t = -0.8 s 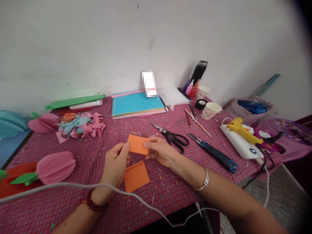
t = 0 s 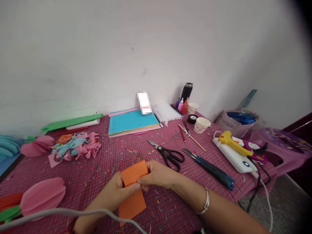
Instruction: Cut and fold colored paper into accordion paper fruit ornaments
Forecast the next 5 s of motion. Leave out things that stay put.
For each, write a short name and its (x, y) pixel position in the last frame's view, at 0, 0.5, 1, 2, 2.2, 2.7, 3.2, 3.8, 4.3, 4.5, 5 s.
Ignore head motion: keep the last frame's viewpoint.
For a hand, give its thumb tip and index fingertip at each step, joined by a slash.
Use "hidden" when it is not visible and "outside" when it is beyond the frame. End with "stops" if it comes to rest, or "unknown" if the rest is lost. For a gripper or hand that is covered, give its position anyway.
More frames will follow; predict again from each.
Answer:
folded orange paper stack: (135, 174) (131, 168) (109, 159) (91, 165) (94, 166) (93, 167) (107, 168) (113, 171) (126, 181) (142, 200) (139, 208)
folded orange paper stack: (132, 205) (132, 205) (132, 205) (132, 205) (132, 205) (132, 205) (132, 205) (132, 205) (132, 205) (128, 205) (128, 198)
black-handled scissors: (166, 154) (166, 154) (166, 154) (140, 178) (139, 179) (139, 178) (140, 177) (144, 177) (155, 145) stops
left hand: (142, 184)/(145, 185) (132, 169)/(130, 172) (110, 158)/(106, 160) (92, 167)/(91, 161) (93, 167)/(92, 162) (94, 168)/(92, 162) (107, 169)/(108, 165) (115, 169)/(117, 165) (123, 192)/(126, 188) (127, 193)/(126, 193) (128, 215)/(123, 200)
right hand: (138, 183)/(136, 180) (139, 170)/(142, 170) (175, 157)/(169, 153) (154, 178)/(134, 171) (154, 180)/(132, 175) (153, 178)/(132, 174) (151, 177)/(132, 177) (147, 176)/(135, 177) (159, 151)/(155, 145) (155, 155)/(152, 151) (145, 217)/(144, 204)

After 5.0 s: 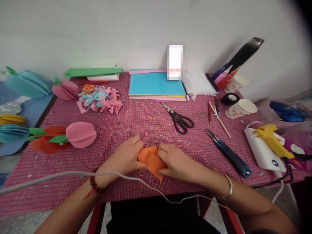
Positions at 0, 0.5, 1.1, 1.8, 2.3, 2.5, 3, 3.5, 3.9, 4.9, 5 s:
folded orange paper stack: (156, 165) (170, 139) (149, 143) (147, 142) (149, 138) (149, 138) (150, 138) (149, 137) (150, 136) (161, 127) (162, 127)
folded orange paper stack: (145, 154) (145, 149) (137, 151) hidden hidden hidden hidden hidden hidden hidden hidden
pink paper fruit with green leaf: (80, 135) (80, 135) (80, 135) (80, 135) (80, 135) (80, 137) (47, 104) (46, 107) (45, 104) (51, 104) (51, 104)
left hand: (146, 166)/(143, 156) (137, 148)/(142, 141) (135, 139)/(136, 141) (141, 146)/(143, 135) (45, 149)/(47, 149) (64, 137)/(67, 144) (25, 92)/(28, 97) (46, 101)/(43, 103) (53, 92)/(50, 88) (150, 129)/(150, 132) (150, 129)/(150, 132)
right hand: (158, 171)/(159, 163) (170, 139)/(165, 135) (154, 142)/(156, 137) (154, 140)/(151, 141) (156, 138)/(152, 135) (156, 138)/(152, 135) (156, 138)/(152, 136) (156, 137)/(152, 136) (157, 136)/(155, 138) (167, 132)/(164, 113) (166, 132)/(166, 111)

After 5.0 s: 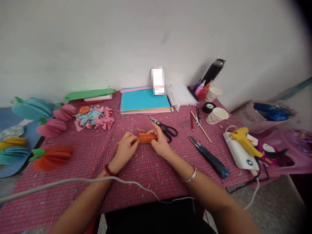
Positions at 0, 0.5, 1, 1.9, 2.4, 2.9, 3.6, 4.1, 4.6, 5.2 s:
folded orange paper stack: (147, 138) (146, 139) (143, 137) (144, 137) (140, 137) (146, 142) (145, 140) (144, 138) (144, 139) (147, 139)
left hand: (138, 141)/(138, 143) (141, 143)/(144, 138) (138, 140)/(138, 130) (136, 136)/(139, 146) (139, 138)/(139, 140) (144, 143)/(144, 145) (146, 148)/(143, 145) (143, 143)/(142, 150) (140, 142)/(141, 142) (135, 136)/(137, 140)
right hand: (152, 142)/(150, 124) (150, 143)/(146, 125) (148, 139)/(145, 132) (148, 136)/(151, 139) (154, 135)/(146, 132) (150, 146)/(142, 132) (146, 142)/(147, 141) (146, 142)/(147, 143) (148, 142)/(146, 143) (148, 139)/(147, 138)

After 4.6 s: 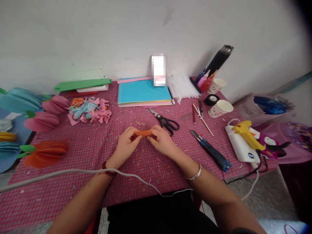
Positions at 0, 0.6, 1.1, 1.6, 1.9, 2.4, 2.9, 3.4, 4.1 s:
folded orange paper stack: (144, 133) (148, 133) (147, 135) (145, 140) (145, 139) (146, 133) (145, 135) (143, 130) (147, 158)
left hand: (140, 136)/(141, 136) (134, 130)/(137, 134) (142, 139)/(139, 142) (140, 141)/(140, 143) (141, 141)/(141, 142) (140, 137)/(138, 139) (139, 136)/(138, 133) (140, 135)/(137, 134) (144, 164)/(142, 160)
right hand: (149, 137)/(147, 138) (149, 133)/(147, 132) (148, 135)/(145, 134) (146, 139)/(142, 136) (146, 140)/(142, 136) (149, 135)/(149, 136) (149, 136)/(148, 138) (148, 132)/(150, 132) (154, 162)/(161, 163)

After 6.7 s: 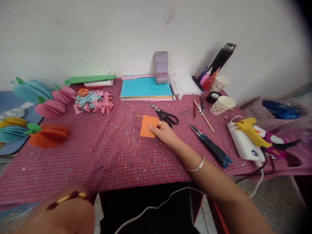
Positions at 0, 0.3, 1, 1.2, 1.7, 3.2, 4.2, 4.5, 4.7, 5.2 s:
folded orange paper stack: (149, 127) (147, 131) (140, 133) (140, 135) (133, 137) (137, 142) (135, 140) (138, 139) (138, 139) (136, 138)
right hand: (147, 129)/(146, 130) (145, 132)/(143, 133) (146, 130)/(143, 133) (143, 132)/(143, 137) (141, 135)/(146, 139) (135, 149)/(143, 142) (143, 137)/(141, 138) (131, 158)/(137, 138) (133, 155)/(137, 137) (136, 152)/(138, 137)

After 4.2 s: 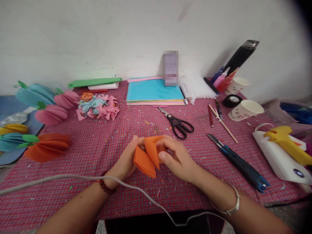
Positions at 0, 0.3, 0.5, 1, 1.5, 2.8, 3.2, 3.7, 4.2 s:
left hand: (140, 134)/(155, 145) (142, 134)/(153, 144) (143, 133)/(158, 143) (140, 133)/(157, 140) (141, 135)/(157, 143) (142, 132)/(155, 147) (142, 132)/(158, 140) (141, 134)/(158, 145) (141, 136)/(154, 151)
right hand: (158, 153)/(155, 152) (144, 178)/(149, 151) (145, 175)/(149, 150) (149, 169)/(150, 150) (148, 165)/(152, 151) (146, 171)/(149, 152) (149, 166)/(150, 150) (158, 150)/(154, 130) (153, 158)/(148, 152)

